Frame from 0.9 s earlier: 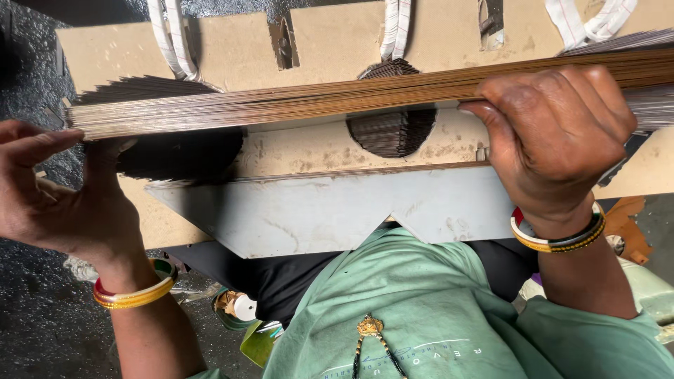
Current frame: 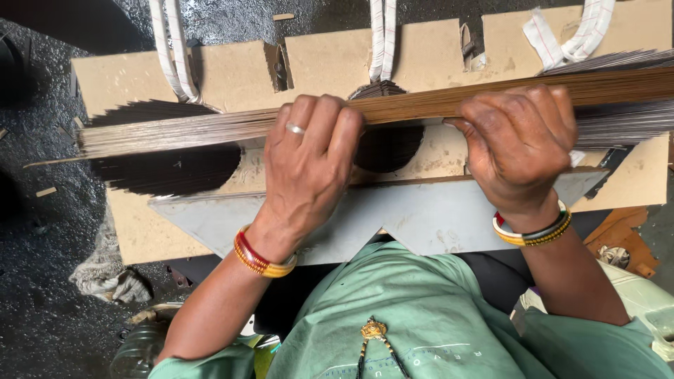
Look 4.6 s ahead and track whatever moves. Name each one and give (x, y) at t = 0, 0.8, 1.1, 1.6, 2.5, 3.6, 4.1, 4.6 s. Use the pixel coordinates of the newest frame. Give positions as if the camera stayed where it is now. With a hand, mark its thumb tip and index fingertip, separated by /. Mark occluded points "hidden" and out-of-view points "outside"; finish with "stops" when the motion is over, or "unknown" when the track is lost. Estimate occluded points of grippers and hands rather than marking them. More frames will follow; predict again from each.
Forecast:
notched grey steel lamination sheet: (388, 123) (380, 129) (378, 136) hidden hidden hidden hidden hidden
notched grey steel lamination sheet: (381, 206) (381, 206) (381, 206) (381, 206) (379, 203) (372, 209) (436, 145) (435, 127)
left hand: (353, 128)/(350, 120) (251, 153)/(260, 54) (285, 158)/(293, 60) (289, 153)/(279, 52) (362, 248)/(344, 176) (295, 255)/(293, 236) (344, 189)/(346, 156) (382, 140)/(388, 124)
right hand: (457, 115)/(469, 116) (451, 124)/(435, 76) (467, 130)/(453, 89) (463, 133)/(466, 84) (399, 234)/(412, 173) (461, 219)/(449, 195) outside outside

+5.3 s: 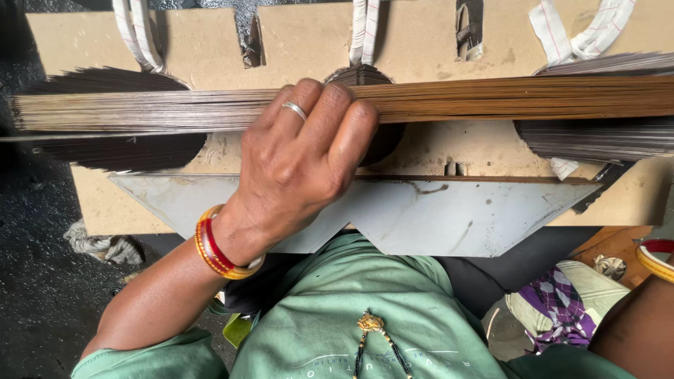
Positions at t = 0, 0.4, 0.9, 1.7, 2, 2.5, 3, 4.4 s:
notched grey steel lamination sheet: (381, 123) (379, 122) (365, 122) hidden hidden hidden hidden hidden
notched grey steel lamination sheet: (356, 202) (356, 202) (356, 202) (356, 202) (356, 202) (349, 197) (355, 203) (337, 122)
left hand: (348, 124)/(351, 122) (357, 116)/(355, 115) (370, 128)/(372, 12) (351, 216)/(351, 147) (341, 235)/(328, 160) (345, 235)/(331, 159) (349, 236)/(364, 241) (56, 144)/(24, 136)
right hand: (544, 145)/(589, 80) (547, 163)/(618, 80) unknown

